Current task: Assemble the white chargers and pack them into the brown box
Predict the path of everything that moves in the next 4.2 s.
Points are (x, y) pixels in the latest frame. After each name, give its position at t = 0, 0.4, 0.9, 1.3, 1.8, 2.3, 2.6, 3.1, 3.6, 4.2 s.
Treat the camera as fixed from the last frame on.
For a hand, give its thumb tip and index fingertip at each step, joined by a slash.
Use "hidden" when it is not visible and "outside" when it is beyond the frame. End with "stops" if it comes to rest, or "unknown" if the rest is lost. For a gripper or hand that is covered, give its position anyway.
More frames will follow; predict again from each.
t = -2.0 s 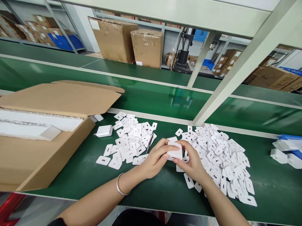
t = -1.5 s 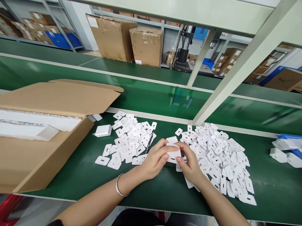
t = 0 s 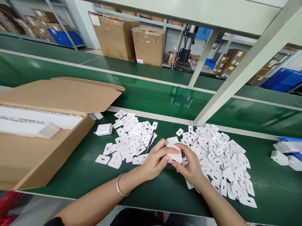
white charger: (174, 154) (176, 154) (174, 146) (156, 128) (41, 127) (51, 128) (53, 129) (57, 132) stops
white charger: (173, 140) (173, 140) (173, 140) (173, 140) (173, 140) (173, 140) (173, 140) (174, 141) (169, 144) (170, 150)
left hand: (169, 157)/(180, 152) (174, 161)/(181, 144) (171, 151)/(174, 139) (160, 132)/(152, 127) (47, 129)/(33, 127) (63, 130)/(36, 126) (63, 122)/(33, 117) (174, 149)/(175, 136) (173, 152)/(169, 141) (170, 153)/(174, 143)
right hand: (172, 160)/(174, 147) (179, 159)/(175, 145) (175, 154)/(176, 141) (179, 147)/(184, 131) (184, 144)/(182, 137) (186, 144)/(184, 138) (185, 143)/(183, 136) (186, 143)/(183, 136) (187, 143)/(187, 140) (183, 145)/(184, 144)

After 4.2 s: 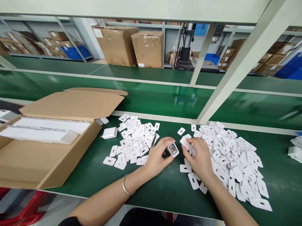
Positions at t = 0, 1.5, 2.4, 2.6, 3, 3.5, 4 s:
white charger: (173, 150) (173, 175) (167, 158) stops
black tweezers: (154, 141) (168, 127) (195, 168) (195, 171) (194, 173) (194, 172) (196, 172)
left hand: (172, 152)/(175, 142) (176, 189)/(171, 160) (172, 158)/(170, 148) stops
right hand: (185, 144)/(185, 143) (167, 128)/(167, 126) (182, 160)/(182, 156) (179, 163)/(180, 159) (178, 162)/(179, 159) (178, 163)/(179, 159) (181, 162)/(181, 159)

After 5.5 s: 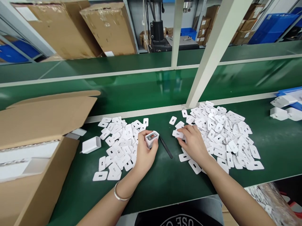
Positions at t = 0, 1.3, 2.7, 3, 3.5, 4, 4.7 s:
white charger: (151, 139) (165, 146) (169, 146) (170, 146) (169, 146) (159, 138) (18, 165)
white slotted cover plate: (178, 134) (166, 155) hidden hidden hidden hidden hidden
left hand: (156, 138)/(152, 133) (161, 152)/(157, 141) (167, 151)/(164, 143) (167, 153)/(164, 141) (164, 154)/(165, 137) (164, 139)/(162, 128) (28, 166)/(14, 169)
right hand: (180, 135)/(177, 131) (167, 152)/(167, 139) (166, 152)/(168, 142) (167, 152)/(169, 141) (168, 154)/(170, 139) (166, 154)/(160, 140) (174, 139)/(173, 135)

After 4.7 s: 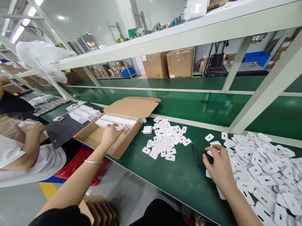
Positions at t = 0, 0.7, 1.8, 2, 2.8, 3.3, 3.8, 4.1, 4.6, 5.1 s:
white charger: (120, 127) hidden (126, 131) stops
black tweezers: (195, 155) (195, 155) (191, 144) (190, 141) (189, 147) hidden hidden hidden hidden hidden
white slotted cover plate: hidden hidden hidden hidden (201, 149) (199, 150) (194, 147) stops
left hand: (123, 129)/(119, 128) (129, 126)/(123, 121) (191, 153)/(194, 153) (189, 151)/(192, 150) (188, 149)/(191, 148) (194, 153)/(198, 150) (193, 143)/(190, 147) (194, 148)/(192, 150) stops
right hand: (205, 153)/(205, 150) (206, 156)/(205, 149) (206, 192)/(200, 173) (208, 180)/(201, 169) (202, 151)/(199, 146) (201, 152)/(201, 146) (198, 149)/(197, 147) (199, 150)/(198, 147) (200, 149)/(198, 148) (200, 149)/(198, 149)

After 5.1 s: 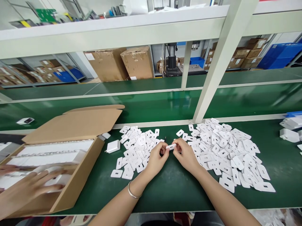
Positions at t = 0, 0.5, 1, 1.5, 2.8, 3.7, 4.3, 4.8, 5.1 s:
left hand: (168, 148)/(168, 150) (167, 149)/(167, 150) (167, 148)/(167, 150) (168, 148)/(167, 150) (165, 149)/(167, 148) (166, 145)/(166, 144) (169, 149)/(169, 147) (168, 146)/(168, 144) (168, 146)/(169, 144)
right hand: (174, 146)/(173, 147) (175, 147)/(173, 148) (174, 148)/(173, 149) (173, 147)/(171, 146) (174, 148)/(172, 146) (170, 146)/(166, 137) (168, 148)/(166, 144) (170, 146)/(170, 142) (169, 146)/(169, 144)

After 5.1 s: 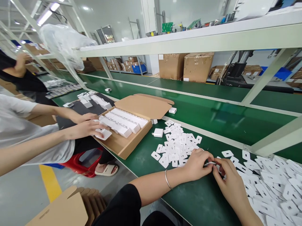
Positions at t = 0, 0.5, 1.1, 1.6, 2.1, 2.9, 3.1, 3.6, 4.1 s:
white slotted cover plate: (212, 163) (214, 163) (213, 165) (218, 165) (232, 161) (217, 164) (219, 170) (222, 173) hidden
white charger: (173, 110) (173, 110) (192, 119) (195, 146) (199, 158) (206, 162) (208, 164) stops
left hand: (211, 164)/(213, 162) (194, 136)/(197, 127) (204, 126)/(205, 119) (224, 162)/(221, 146) (217, 168)/(213, 160) (214, 159)/(219, 160) (216, 166)/(225, 162) (219, 170)/(219, 154) (224, 169)/(221, 156)
right hand: (214, 165)/(213, 161) (219, 164)/(214, 163) (220, 169)/(211, 159) (225, 168)/(216, 160) (234, 166)/(235, 161) (221, 168)/(222, 158) (223, 167)/(220, 155) (227, 172)/(227, 158) (226, 171)/(230, 158)

